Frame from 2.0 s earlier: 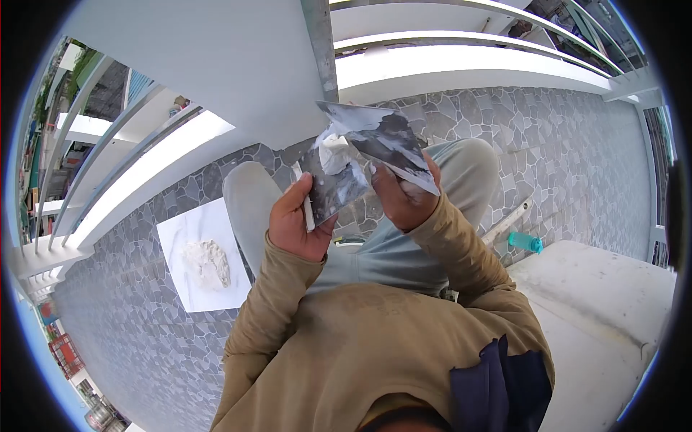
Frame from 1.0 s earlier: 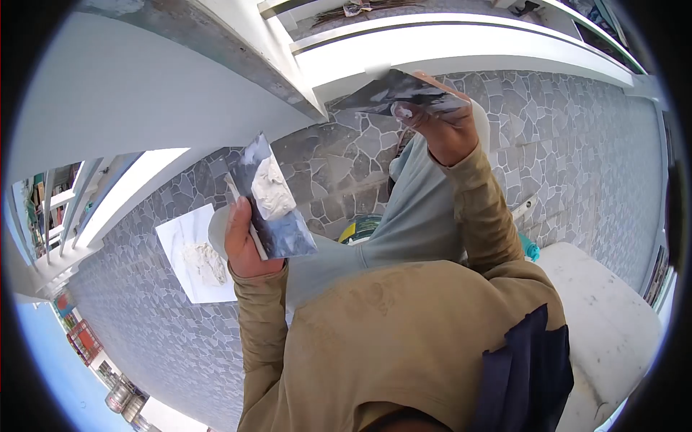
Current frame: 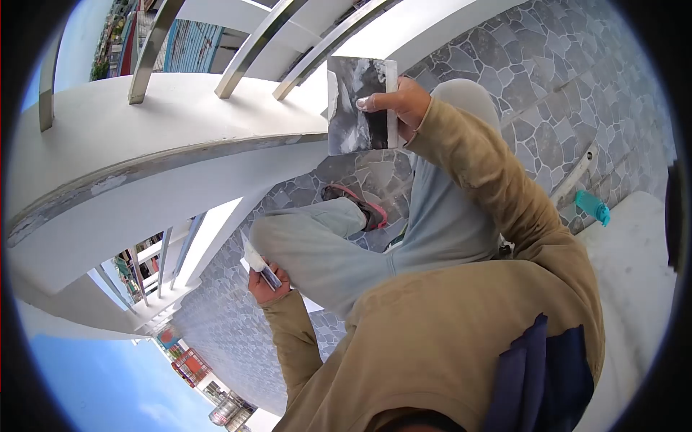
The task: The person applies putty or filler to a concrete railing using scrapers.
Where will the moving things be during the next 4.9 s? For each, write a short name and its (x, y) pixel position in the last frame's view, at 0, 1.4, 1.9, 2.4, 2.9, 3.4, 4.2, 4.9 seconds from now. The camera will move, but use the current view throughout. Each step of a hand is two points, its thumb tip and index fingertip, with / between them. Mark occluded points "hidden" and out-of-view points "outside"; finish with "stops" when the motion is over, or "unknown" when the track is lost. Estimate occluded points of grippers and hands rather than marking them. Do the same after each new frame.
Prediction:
dark smeared metal scraper: (361, 104) (284, 73) (278, 79) (262, 79) (275, 79) (260, 85) (287, 80) (275, 93)
right hand: (364, 104)/(357, 96) (272, 68)/(278, 69) (271, 74)/(277, 76) (267, 68)/(271, 70) (271, 70)/(274, 74) (264, 74)/(266, 78) (277, 71)/(285, 65) (265, 84)/(275, 84)

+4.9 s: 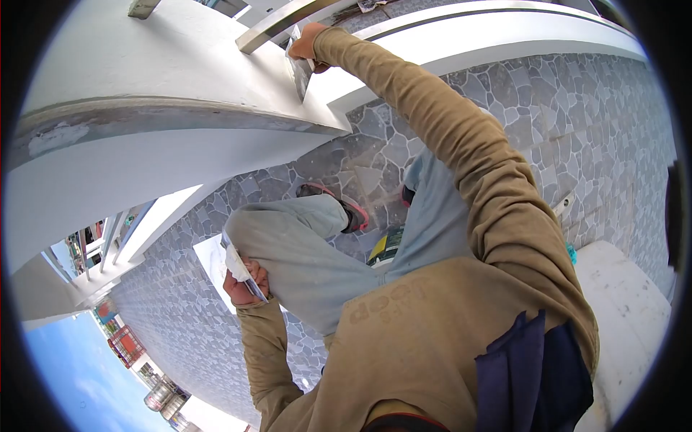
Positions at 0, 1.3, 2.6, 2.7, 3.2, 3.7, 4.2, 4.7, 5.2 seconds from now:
dark smeared metal scraper: (299, 67) (297, 81) (314, 67) (312, 68) (295, 78) (326, 75) (313, 86) (325, 70) (308, 67)
right hand: (293, 54)/(302, 57) (282, 73)/(292, 76) (304, 61)/(311, 59) (303, 63)/(309, 61) (296, 84)/(293, 78) (323, 68)/(328, 62) (316, 86)/(322, 80) (322, 65)/(328, 60) (303, 55)/(312, 51)

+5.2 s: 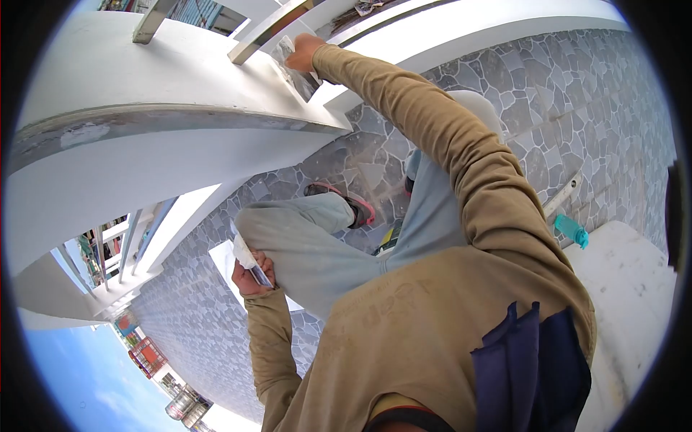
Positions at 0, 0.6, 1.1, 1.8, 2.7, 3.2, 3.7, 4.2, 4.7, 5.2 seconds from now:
dark smeared metal scraper: (296, 71) (285, 77) (307, 73) (289, 73) (284, 50) (255, 53) (240, 63) (273, 32) (272, 67) (239, 76)
right hand: (290, 61)/(299, 56) (274, 72)/(281, 71) (301, 67)/(308, 63) (279, 66)/(287, 64) (298, 59)/(299, 63) (271, 56)/(267, 50) (253, 66)/(246, 60) (286, 46)/(276, 34) (284, 77)/(271, 63) (265, 90)/(249, 76)

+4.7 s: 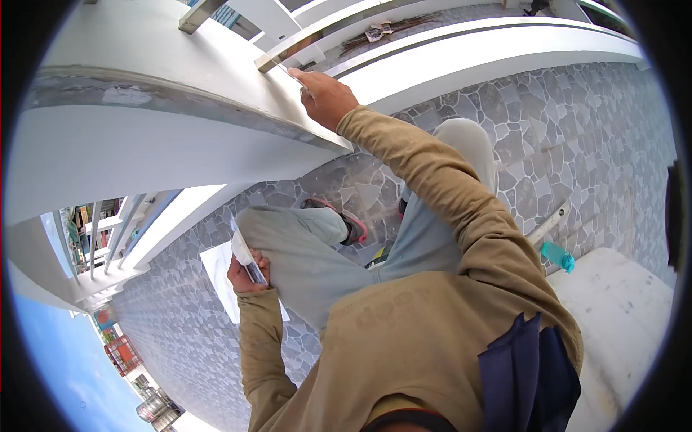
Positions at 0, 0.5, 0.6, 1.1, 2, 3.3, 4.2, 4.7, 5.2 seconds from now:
dark smeared metal scraper: (294, 79) (264, 82) (268, 89) (336, 218) (329, 79) (283, 84) (270, 76) (267, 85) (314, 83)
metal scraper with putty lump: (245, 253) (244, 254) (245, 248) (289, 239) (246, 253) (251, 243) stops
left hand: (237, 255)/(242, 239) (236, 256)/(242, 240) (236, 252)/(242, 236) (262, 228)/(278, 216) (234, 251)/(243, 235) stops
right hand: (304, 90)/(293, 75) (284, 99)/(272, 84) (291, 102)/(278, 91) (361, 214)/(330, 212) (339, 104)/(337, 103) (303, 93)/(294, 88) (287, 86)/(282, 81) (288, 104)/(272, 88) (329, 97)/(320, 90)

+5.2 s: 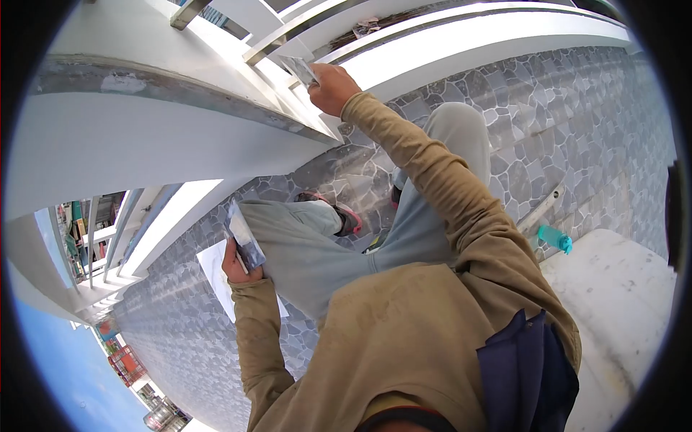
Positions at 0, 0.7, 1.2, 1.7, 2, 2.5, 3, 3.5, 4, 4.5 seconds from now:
dark smeared metal scraper: (299, 71) (292, 72) (277, 76) (276, 84) (284, 53) (257, 56) (243, 61) (254, 54) (228, 71) (292, 216)
metal scraper with putty lump: (243, 237) (243, 238) (242, 238) (244, 236) (243, 238) (244, 236) (243, 238) (244, 236) (246, 227) (256, 224)
left hand: (230, 240)/(238, 226) (231, 241)/(237, 228) (231, 241)/(237, 227) (231, 239)/(237, 225) (231, 240)/(237, 227) (230, 241)/(238, 228) (230, 241)/(237, 227) (229, 240)/(237, 226) (233, 231)/(239, 217) (233, 219)/(247, 207)
right hand: (315, 84)/(305, 78) (298, 82)/(290, 75) (289, 85)/(279, 77) (290, 92)/(280, 85) (293, 61)/(293, 60) (240, 32)/(245, 38) (226, 49)/(234, 51) (240, 41)/(250, 42) (208, 60)/(218, 51) (326, 195)/(285, 207)

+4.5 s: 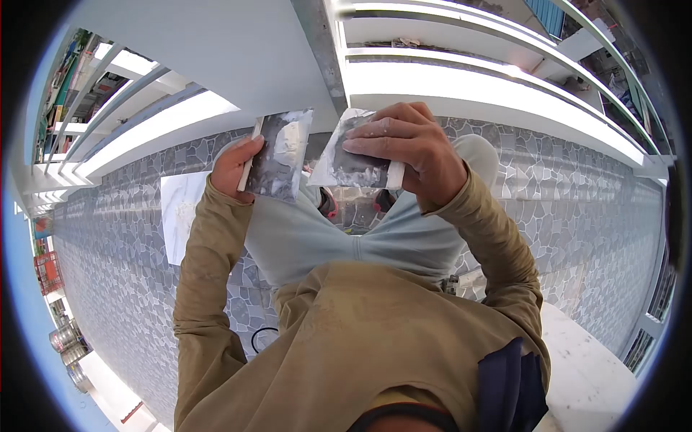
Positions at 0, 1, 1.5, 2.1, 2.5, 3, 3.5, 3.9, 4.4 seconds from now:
dark smeared metal scraper: (355, 153) (403, 48) (356, 5) outside outside (373, 7) (350, 2) outside (370, 14)
metal scraper with putty lump: (279, 154) (230, 178) (240, 180) (242, 176) stops
left hand: (259, 139)/(278, 134) (219, 167)/(236, 158) (228, 171)/(243, 178) (232, 166)/(245, 173) (236, 163)/(249, 170) (238, 170)/(255, 158) (235, 162)/(248, 172) (240, 169)/(258, 155) (234, 164)/(249, 172)
right hand: (393, 150)/(359, 140) (411, 46)/(402, 41) outside outside outside outside outside outside outside/(375, 5)

